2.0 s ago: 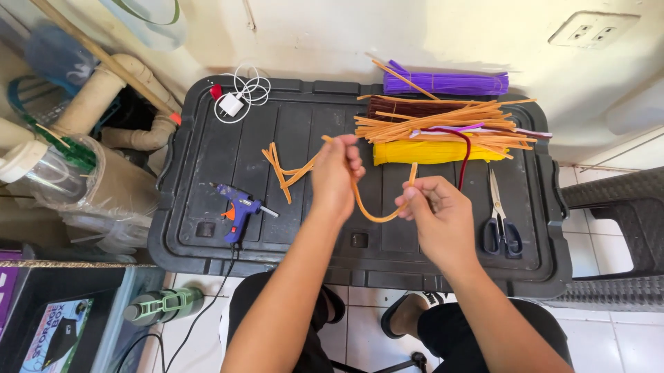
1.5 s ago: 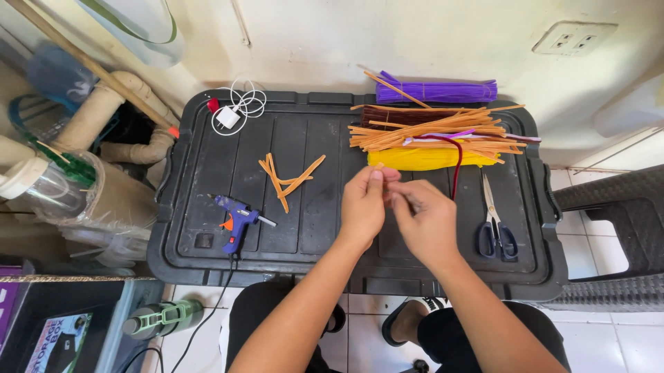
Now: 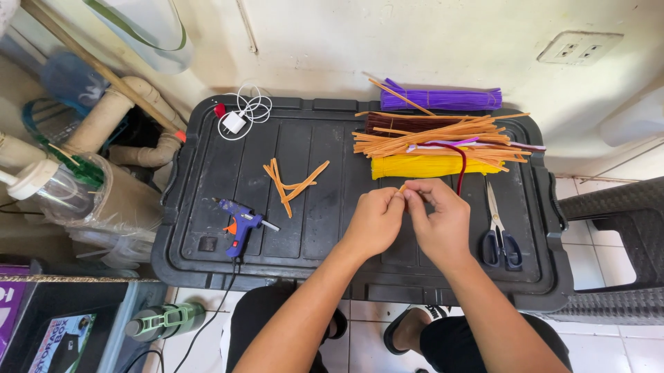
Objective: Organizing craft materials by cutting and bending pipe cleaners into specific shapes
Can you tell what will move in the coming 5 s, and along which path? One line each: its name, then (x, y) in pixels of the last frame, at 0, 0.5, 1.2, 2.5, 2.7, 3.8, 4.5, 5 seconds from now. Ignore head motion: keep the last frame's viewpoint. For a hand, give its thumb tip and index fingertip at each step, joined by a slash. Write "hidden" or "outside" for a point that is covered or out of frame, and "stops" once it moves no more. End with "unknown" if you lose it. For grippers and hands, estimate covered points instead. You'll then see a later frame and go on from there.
orange pipe cleaner: (402, 191) (381, 239) (409, 196) (361, 208) (361, 208) (359, 209) (367, 194) (408, 190)
left hand: (396, 193)/(406, 215) (400, 200)/(402, 217) (403, 198)/(406, 212) (328, 157)/(340, 160) (326, 159)/(340, 162) (325, 159)/(338, 155) (357, 162)/(377, 158) (401, 193)/(415, 206)
right hand: (410, 190)/(408, 183) (412, 195)/(405, 185) (418, 194)/(412, 187) (373, 231)/(371, 231) (374, 230)/(372, 232) (372, 228)/(369, 238) (385, 236)/(377, 234) (414, 194)/(411, 189)

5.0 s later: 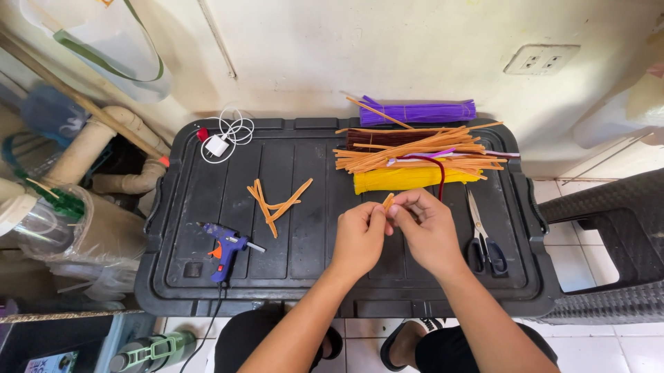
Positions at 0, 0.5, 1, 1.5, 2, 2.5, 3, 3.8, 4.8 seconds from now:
orange pipe cleaner: (386, 204) (393, 206) (388, 207) (341, 215) (333, 213) (327, 213) (333, 220) (333, 214) (328, 216)
left hand: (379, 207)/(394, 220) (386, 209)/(400, 221) (383, 210)/(393, 223) (323, 184)/(337, 181) (312, 185)/(325, 180) (315, 182)/(330, 181) (302, 180)/(316, 178) (309, 181)/(324, 179) (300, 178)/(313, 175)
right hand: (392, 208)/(390, 203) (400, 204)/(398, 201) (393, 206)/(387, 202) (359, 242)/(355, 233) (352, 233)/(349, 234) (347, 252)/(348, 255) (348, 249)/(356, 231) (351, 235)/(348, 229) (352, 236)/(349, 233)

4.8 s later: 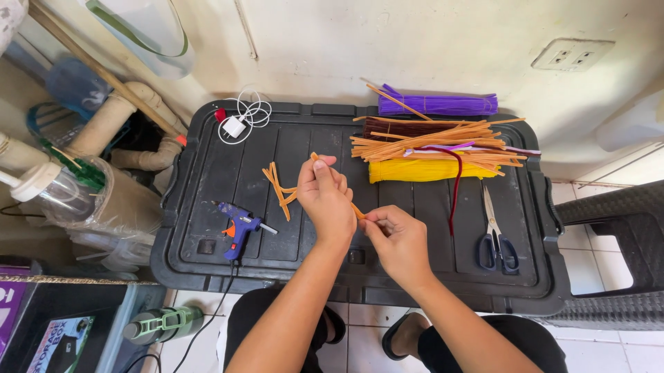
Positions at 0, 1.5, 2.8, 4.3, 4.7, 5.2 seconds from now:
orange pipe cleaner: (347, 201) (355, 180) (295, 161) stops
pair of orange pipe cleaners: hidden hidden hidden (359, 197) (340, 204) (372, 224)
left hand: (320, 161)/(334, 159) (352, 175)/(365, 177) (362, 180)/(349, 173) (347, 156)/(373, 159) (296, 145)/(332, 140) (374, 177)/(396, 190)
right hand: (368, 223)/(364, 220) (371, 215)/(369, 219) (411, 135)/(406, 124) (367, 253)/(354, 251) (385, 268)/(335, 258) (453, 193)/(438, 193)

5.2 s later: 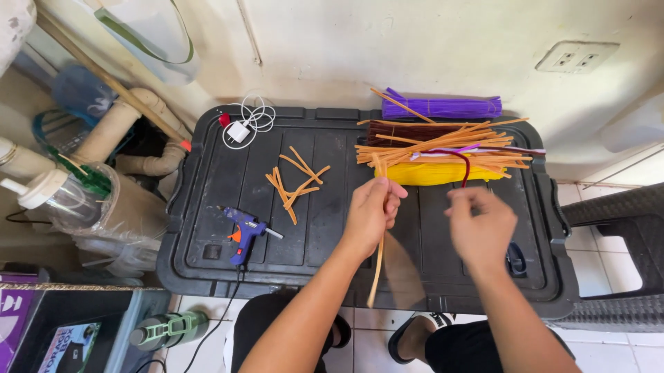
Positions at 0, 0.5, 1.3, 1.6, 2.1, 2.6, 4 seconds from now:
pair of orange pipe cleaners: (381, 228) (390, 262) (380, 277) (406, 218) (381, 262) (384, 240) (400, 210)
left hand: (382, 180)/(405, 194) (413, 216)/(428, 231) (411, 208)/(419, 229) (415, 220)/(416, 243) (407, 204)/(414, 229) (375, 181)/(395, 191) (382, 193)/(384, 213)
right hand: (462, 197)/(447, 196) (422, 198)/(417, 189) (421, 206)/(416, 188) (418, 210)/(408, 199) (419, 206)/(416, 192) (408, 216)/(398, 195) (436, 211)/(428, 208)

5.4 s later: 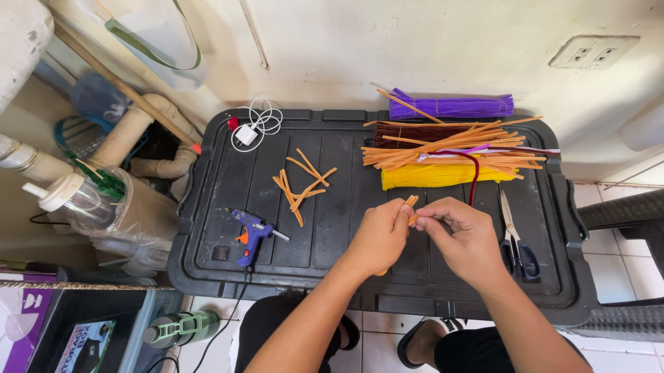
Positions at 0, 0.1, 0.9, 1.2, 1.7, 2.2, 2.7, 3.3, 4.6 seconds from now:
pair of orange pipe cleaners: (398, 230) (399, 232) (386, 249) (386, 253) (386, 261) (367, 211) (352, 206) (368, 214) (365, 216)
left hand: (405, 206)/(411, 227) (408, 210)/(413, 232) (411, 225)/(414, 251) (411, 224)/(415, 251) (412, 217)/(418, 240) (344, 175)/(361, 190) (321, 172)/(337, 180) (348, 165)/(358, 181) (350, 165)/(354, 188)
right hand: (421, 220)/(415, 213) (422, 220)/(416, 213) (419, 225)/(412, 223) (424, 223)/(416, 217) (421, 218)/(415, 210) (378, 243)/(378, 236) (366, 255)/(365, 233) (396, 234)/(393, 239) (390, 239)/(390, 241)

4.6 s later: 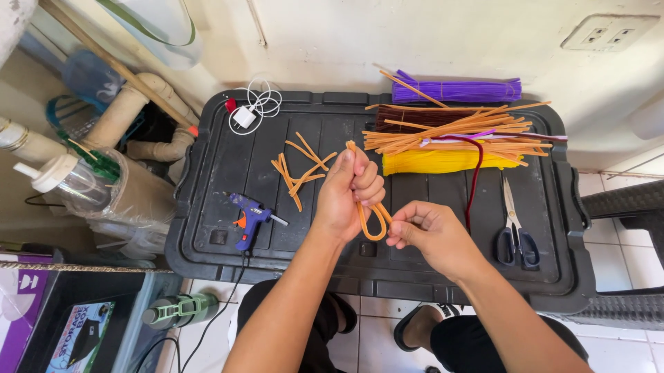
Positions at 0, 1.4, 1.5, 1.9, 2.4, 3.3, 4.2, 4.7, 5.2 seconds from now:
pair of orange pipe cleaners: (365, 202) (352, 193) (354, 193) (361, 192) (356, 192) (352, 193) (338, 176) stops
pair of orange pipe cleaners: hidden hidden hidden hidden hidden hidden hidden (434, 90) (434, 204)
left hand: (350, 149)/(354, 173) (322, 151)/(338, 166) (321, 151)/(341, 168) (337, 155)/(356, 172) (324, 156)/(342, 171) (324, 157)/(345, 171) (398, 215)/(398, 206) (402, 202)/(403, 184) (390, 176)/(388, 146)
right hand: (390, 226)/(390, 228) (368, 222)/(363, 213) (368, 226)/(377, 201) (379, 218)/(376, 212) (378, 216)/(381, 209) (375, 218)/(370, 222) (410, 139)/(408, 133) (448, 92)/(443, 92) (457, 174)/(455, 171)

